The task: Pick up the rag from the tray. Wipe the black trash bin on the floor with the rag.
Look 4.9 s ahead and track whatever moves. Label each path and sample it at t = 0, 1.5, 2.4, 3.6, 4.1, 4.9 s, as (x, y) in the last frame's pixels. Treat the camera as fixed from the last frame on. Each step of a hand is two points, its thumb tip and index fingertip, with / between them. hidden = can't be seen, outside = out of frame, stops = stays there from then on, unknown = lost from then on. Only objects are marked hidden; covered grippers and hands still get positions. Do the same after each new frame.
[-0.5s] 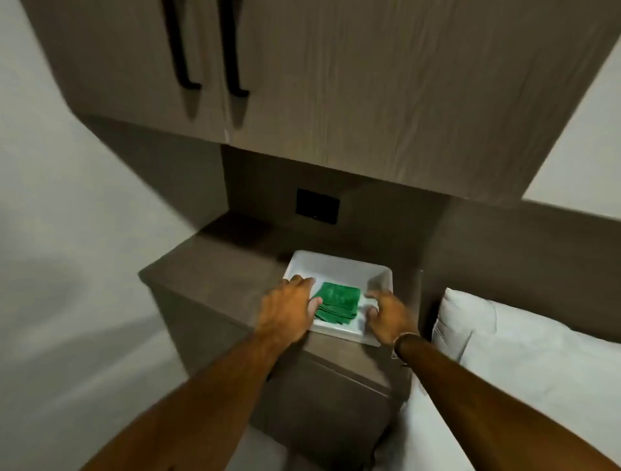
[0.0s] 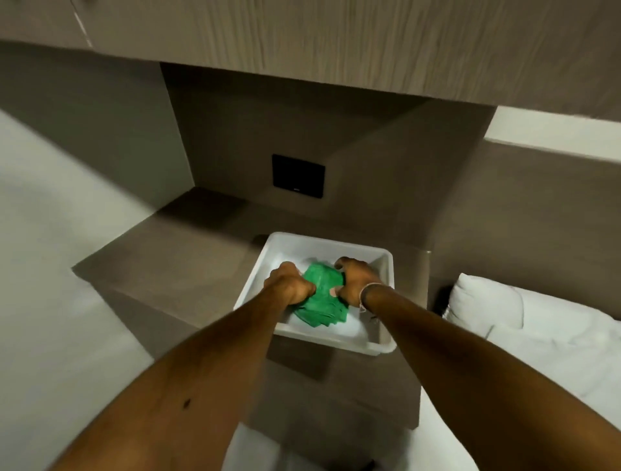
green rag: (321, 294) outside outside outside outside outside
left hand: (315, 288)/(297, 280) outside outside outside outside outside
right hand: (330, 287)/(336, 265) outside outside outside outside outside

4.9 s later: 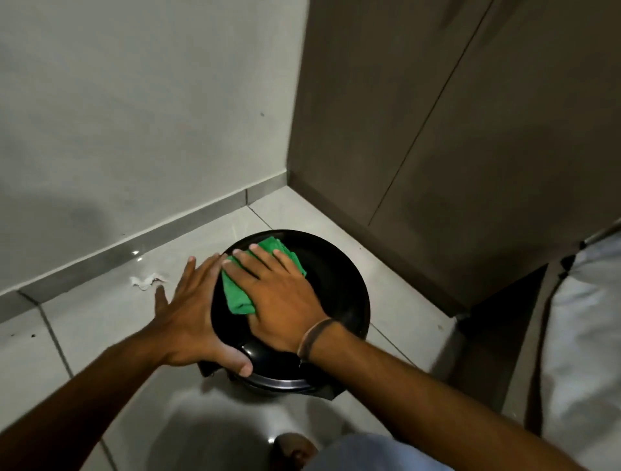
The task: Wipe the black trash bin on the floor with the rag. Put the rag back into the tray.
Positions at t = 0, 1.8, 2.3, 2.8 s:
green rag: (257, 275) (348, 373) (513, 148) hidden
black round trash bin: (291, 309) (291, 305) (296, 294) hidden
left hand: (250, 376)/(224, 255) (254, 378)/(229, 256) (246, 331)/(215, 227) unknown
right hand: (254, 317)/(228, 268) (336, 411)/(353, 366) unknown

